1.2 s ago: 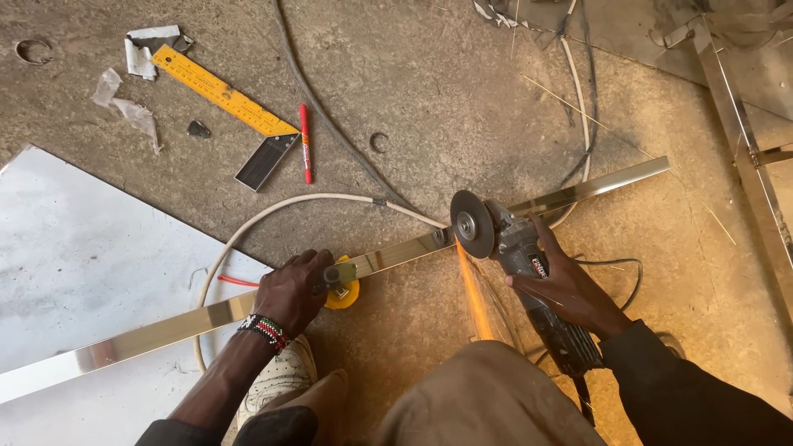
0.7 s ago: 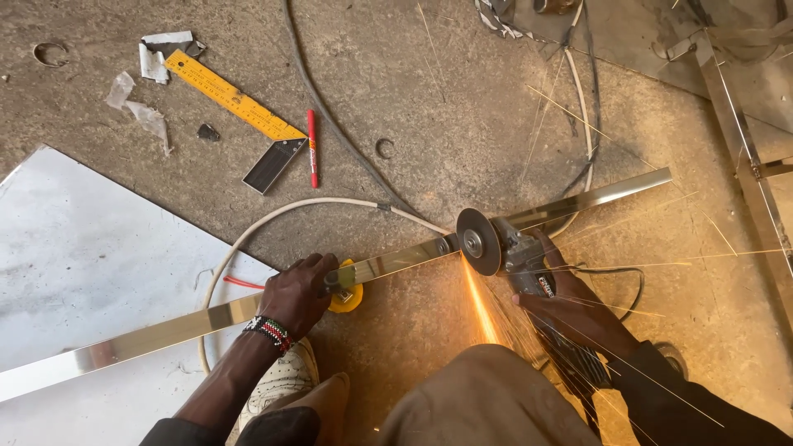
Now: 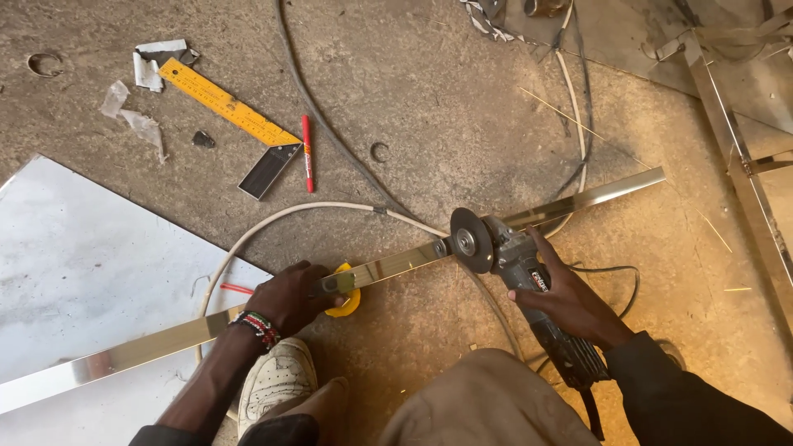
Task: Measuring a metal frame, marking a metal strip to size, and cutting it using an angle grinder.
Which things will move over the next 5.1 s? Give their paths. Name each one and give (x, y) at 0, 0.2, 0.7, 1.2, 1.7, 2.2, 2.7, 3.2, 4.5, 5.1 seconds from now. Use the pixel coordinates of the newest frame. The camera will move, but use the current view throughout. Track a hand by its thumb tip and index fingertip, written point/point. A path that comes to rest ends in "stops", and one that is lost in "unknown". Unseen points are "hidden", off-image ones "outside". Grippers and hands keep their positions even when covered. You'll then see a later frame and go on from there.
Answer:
angle grinder: (524, 273) (537, 276) (533, 293) (530, 290) (524, 274) (521, 268) (524, 275) (522, 281) (527, 286) (519, 268)
left hand: (334, 303)/(330, 281) (330, 302)/(319, 284) (317, 305)/(327, 277) (315, 302)/(332, 273) (317, 301)/(332, 272) stops
right hand: (500, 295)/(531, 227) (510, 297)/(543, 224) (510, 314)/(538, 241) (506, 313)/(533, 240) (499, 302)/(526, 224) (500, 302)/(526, 221) (499, 301)/(525, 226) (494, 302)/(523, 230) (503, 312)/(531, 240) (495, 292)/(524, 221)

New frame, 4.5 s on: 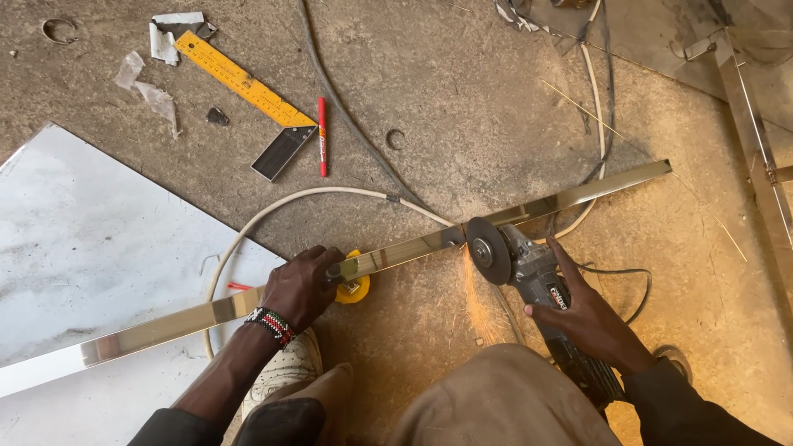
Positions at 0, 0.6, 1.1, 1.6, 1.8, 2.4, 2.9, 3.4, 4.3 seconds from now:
angle grinder: (544, 285) (537, 267) (535, 262) (541, 284) (536, 280) (596, 306) (654, 271) (648, 256) (501, 137)
long shiny metal strip: (374, 260) (372, 263) (372, 262) (374, 263) (370, 262) (387, 256) stops
right hand: (518, 310)/(549, 238) (511, 289)/(544, 218) (505, 279)/(537, 214) (519, 304)/(550, 233) (516, 298)/(545, 231) (601, 308)/(581, 292) (682, 264)/(628, 250) (628, 281)/(626, 270) (507, 197)/(517, 153)

